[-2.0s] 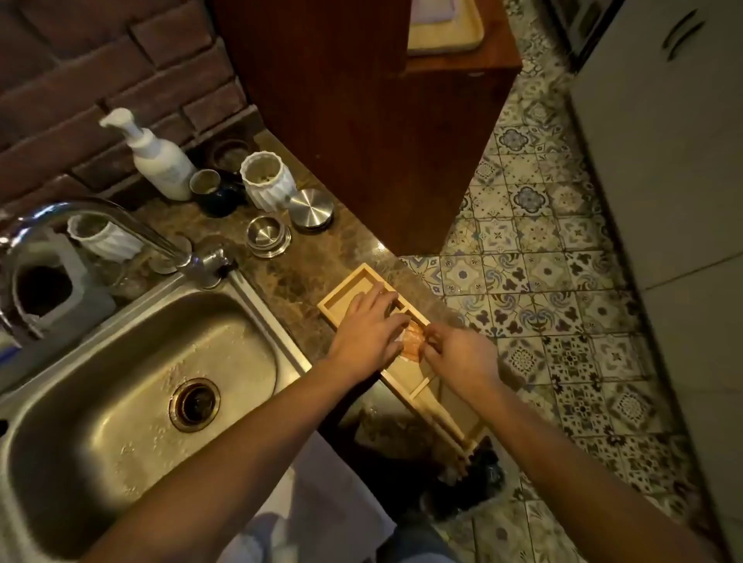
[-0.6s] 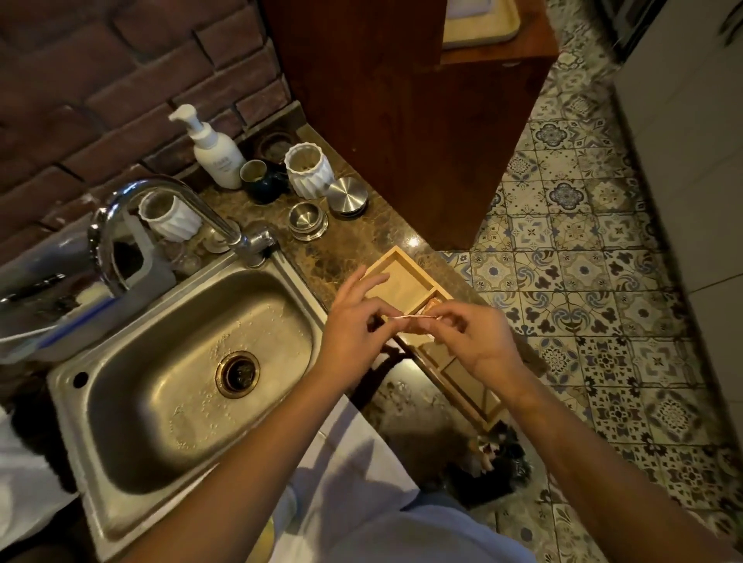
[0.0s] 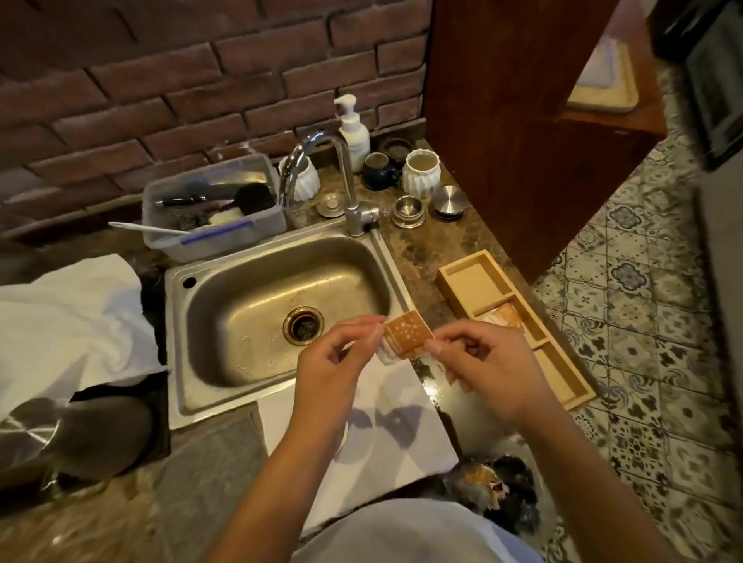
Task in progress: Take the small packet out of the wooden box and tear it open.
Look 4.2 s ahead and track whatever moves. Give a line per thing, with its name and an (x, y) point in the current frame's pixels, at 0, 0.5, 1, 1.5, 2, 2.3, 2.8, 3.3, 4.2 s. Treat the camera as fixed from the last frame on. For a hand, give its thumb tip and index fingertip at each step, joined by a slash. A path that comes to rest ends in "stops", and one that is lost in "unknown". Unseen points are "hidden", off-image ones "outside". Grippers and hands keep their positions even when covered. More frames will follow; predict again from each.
small orange and white packet: (407, 333) (307, 418) (261, 451) (257, 430) (248, 436) (243, 469) (260, 461) (248, 475) (250, 478)
left hand: (378, 333)/(386, 330) (293, 396)/(301, 394) (257, 426)/(266, 427) (241, 421)/(241, 420) (243, 408)/(259, 417) (259, 428)/(277, 435) (272, 442)/(284, 434) (257, 448)/(266, 457) (254, 441)/(260, 457)
right hand: (433, 348)/(427, 346) (323, 426)/(321, 418) (264, 464)/(267, 454) (270, 439)/(266, 424) (287, 419)/(259, 414) (246, 470)/(236, 441) (275, 444)/(266, 450) (273, 457)/(267, 451) (268, 443)/(263, 437)

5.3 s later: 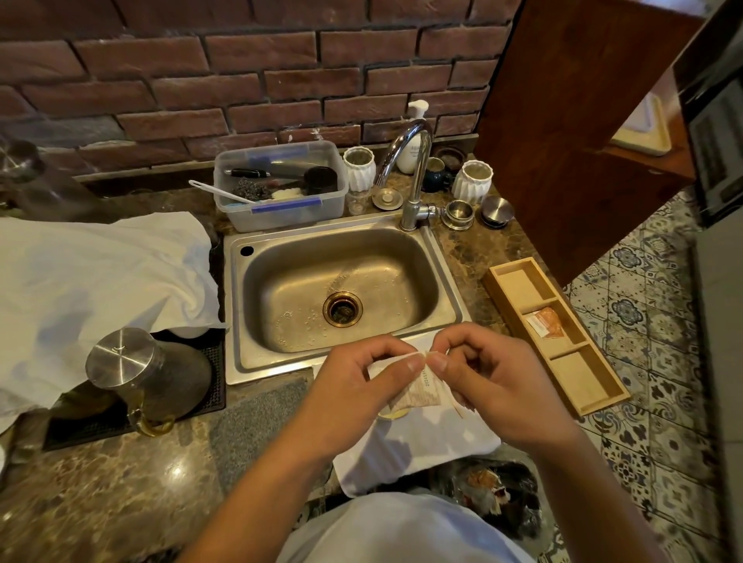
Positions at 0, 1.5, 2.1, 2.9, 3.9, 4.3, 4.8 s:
small orange and white packet: (416, 384) (404, 368) (400, 373) (401, 371) (396, 360) stops
left hand: (417, 357)/(425, 368) (416, 348)/(419, 354) (416, 350)/(411, 363) (416, 347)/(423, 355) (419, 356)/(422, 357) (410, 349)/(414, 358) (415, 361)/(420, 364)
right hand: (431, 360)/(430, 363) (428, 352)/(426, 351) (421, 366)/(424, 362) (423, 351)/(418, 341) (417, 350)/(422, 349) (425, 360)/(424, 355) (426, 367)/(426, 360)

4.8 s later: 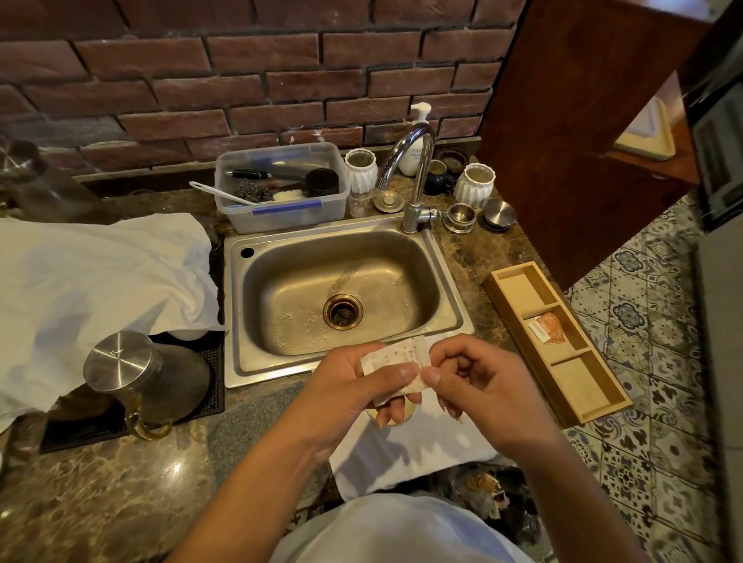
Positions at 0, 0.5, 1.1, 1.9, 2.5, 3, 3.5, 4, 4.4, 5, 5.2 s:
small orange and white packet: (395, 368) (398, 370) (404, 381) (407, 372) (400, 387) (393, 373) (386, 354) (392, 368) (390, 371) (385, 350) (388, 348)
narrow packet wrapper strip: hidden hidden hidden hidden hidden hidden hidden hidden hidden (440, 344) (483, 322)
left hand: (415, 370)/(420, 373) (417, 367)/(426, 376) (426, 382)/(425, 387) (424, 378)/(424, 393) (423, 392)/(425, 403) (417, 390)/(413, 403) (413, 366)/(409, 379) (411, 376)/(397, 401) (413, 389)/(395, 411) (416, 356)/(396, 384) (416, 353)/(399, 377)
right hand: (427, 376)/(426, 369) (428, 371)/(426, 364) (429, 393)/(431, 398) (434, 379)/(432, 386) (434, 400)/(432, 392) (426, 389)/(428, 392) (419, 361)/(415, 357) (419, 393)/(419, 393) (418, 392)/(418, 401) (427, 357)/(418, 365) (451, 337)/(448, 353)

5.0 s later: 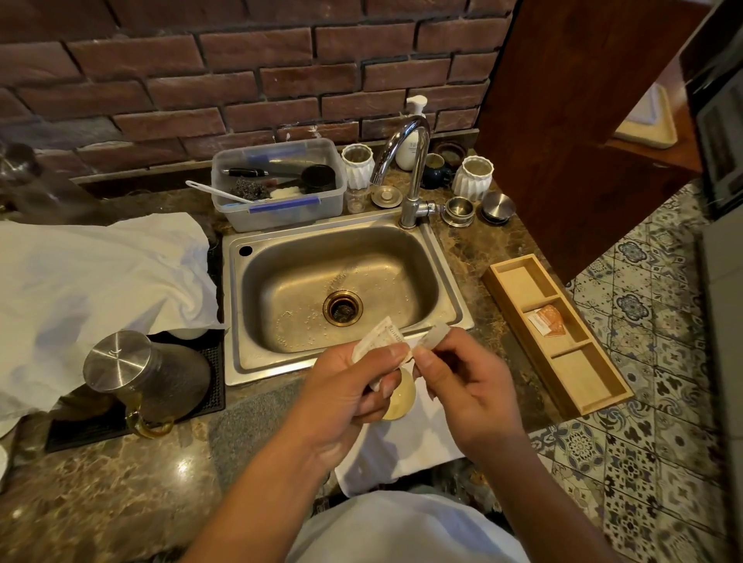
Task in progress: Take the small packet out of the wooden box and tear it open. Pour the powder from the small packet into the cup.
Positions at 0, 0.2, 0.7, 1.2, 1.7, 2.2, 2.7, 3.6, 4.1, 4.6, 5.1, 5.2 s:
small orange and white packet: (378, 345) (382, 343) (389, 346) (458, 336) (480, 337) (484, 340) (468, 328) (448, 332) (420, 359) (401, 399) stops
narrow packet wrapper strip: (433, 338) (476, 315) (487, 304) (515, 340) (507, 369) (501, 369) hidden hidden (501, 367) stops
left hand: (409, 350)/(389, 379) (410, 348)/(393, 371) (398, 326)/(401, 358) (440, 310)/(468, 340) (479, 323)/(483, 338) (481, 328)/(494, 343) (466, 317)/(473, 317) (434, 334)/(436, 336) (413, 363)/(416, 375) (396, 396)/(395, 422) (391, 401)/(392, 423) (391, 401)/(393, 426)
right hand: (420, 351)/(412, 359) (444, 330)/(442, 347) (477, 327)/(476, 334) (509, 349)/(511, 372) (507, 376)/(507, 396) (503, 375)/(515, 397) (494, 357)/(488, 367) (457, 344)/(460, 352) (432, 359)/(440, 372) (410, 397)/(417, 409) (409, 399)/(416, 416) (408, 399)/(416, 418)

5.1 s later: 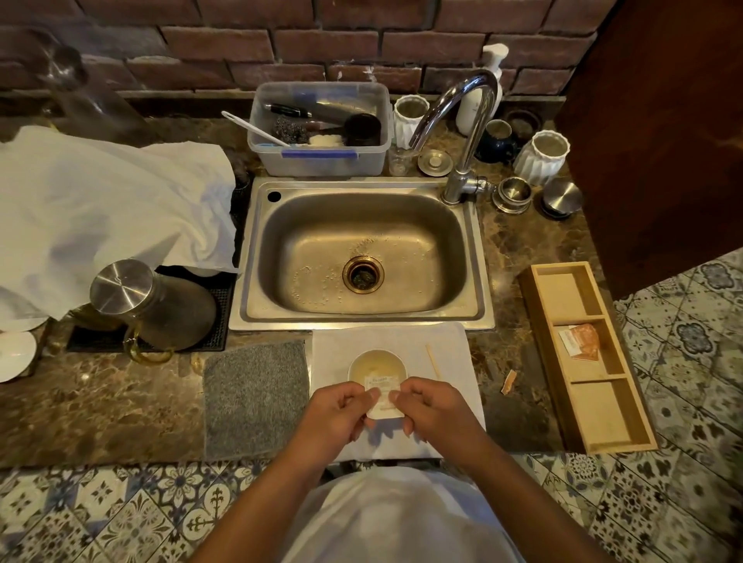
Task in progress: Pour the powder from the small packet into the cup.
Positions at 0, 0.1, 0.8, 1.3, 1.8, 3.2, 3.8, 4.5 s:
small orange and white packet: (382, 395) (383, 396) (381, 407) (382, 410) (383, 409) stops
left hand: (375, 391)/(370, 415) (375, 391)/(371, 417) (373, 399)/(373, 430) stops
right hand: (394, 394)/(397, 414) (393, 395)/(396, 416) (391, 400)/(396, 425) (390, 400)/(399, 428) (392, 401)/(400, 429) (389, 395)/(398, 420) (389, 395)/(402, 421) (392, 393)/(412, 430)

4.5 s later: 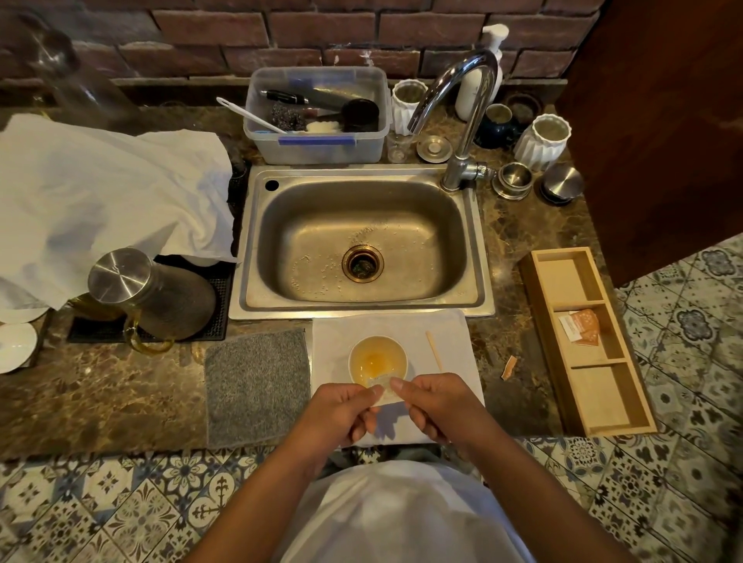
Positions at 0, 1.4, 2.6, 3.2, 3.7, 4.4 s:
left hand: (381, 387)/(378, 414) (376, 379)/(370, 411) (372, 380)/(372, 410) (371, 377)/(374, 409) (374, 384)/(377, 415) (386, 381)/(390, 403)
right hand: (393, 378)/(412, 414) (393, 370)/(401, 403) (389, 377)/(396, 405) (390, 378)/(393, 404) (391, 378)/(396, 401) (404, 368)/(408, 392)

